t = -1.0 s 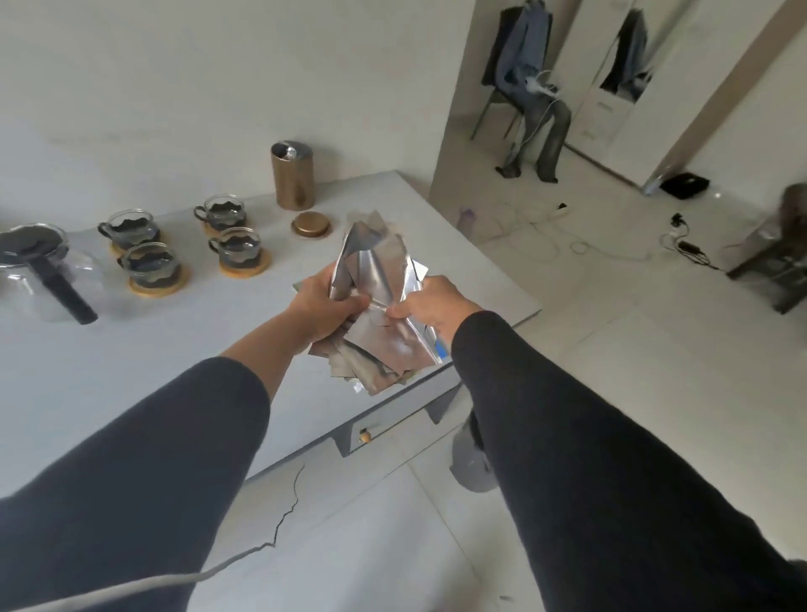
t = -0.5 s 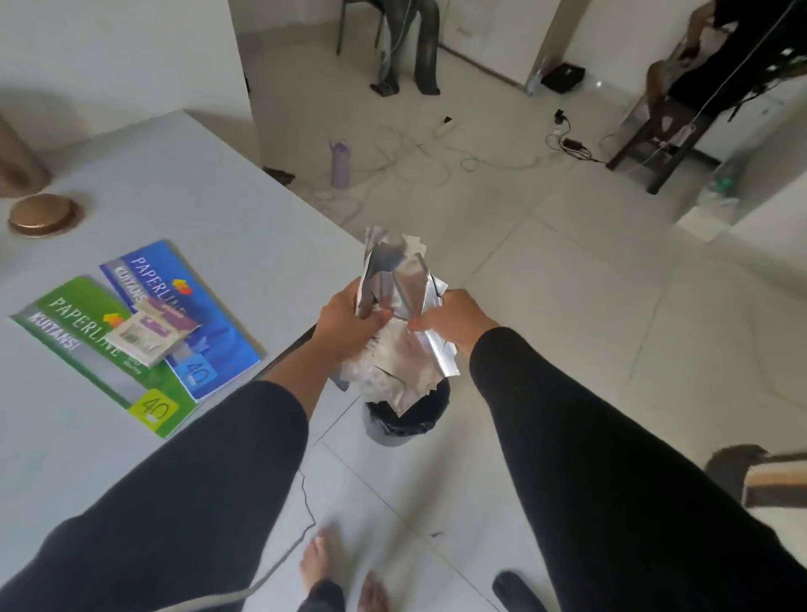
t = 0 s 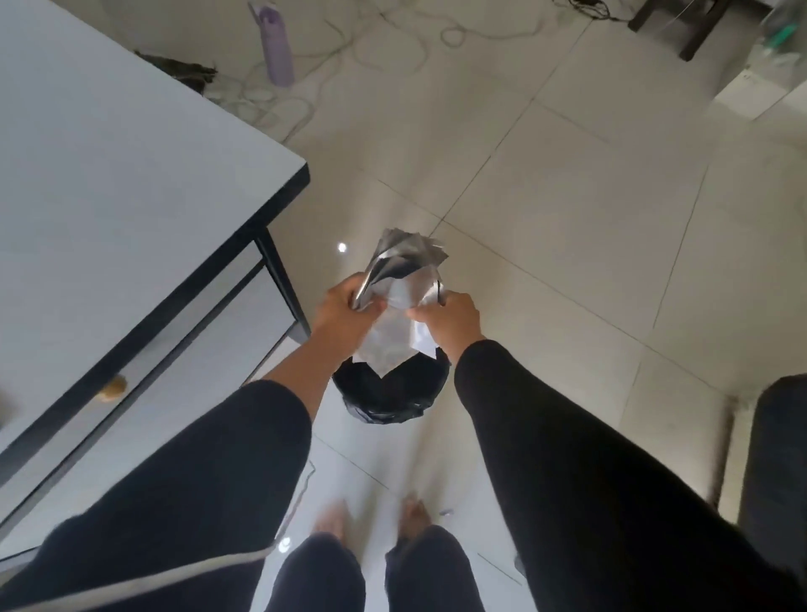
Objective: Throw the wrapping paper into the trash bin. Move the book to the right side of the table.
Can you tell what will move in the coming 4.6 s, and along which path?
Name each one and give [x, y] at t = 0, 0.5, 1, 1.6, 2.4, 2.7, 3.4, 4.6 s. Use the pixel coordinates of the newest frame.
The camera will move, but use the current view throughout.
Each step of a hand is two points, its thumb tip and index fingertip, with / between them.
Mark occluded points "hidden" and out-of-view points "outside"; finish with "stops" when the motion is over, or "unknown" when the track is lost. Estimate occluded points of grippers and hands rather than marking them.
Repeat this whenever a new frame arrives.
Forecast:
bunch of silver wrapping paper: [397, 303] [390, 375] [390, 375] [390, 375] hidden hidden hidden hidden
left hand: [387, 303]/[388, 292] [375, 365]/[382, 337] [414, 253]/[400, 244] unknown
right hand: [415, 317]/[431, 322] [422, 355]/[420, 328] [454, 241]/[466, 231] unknown

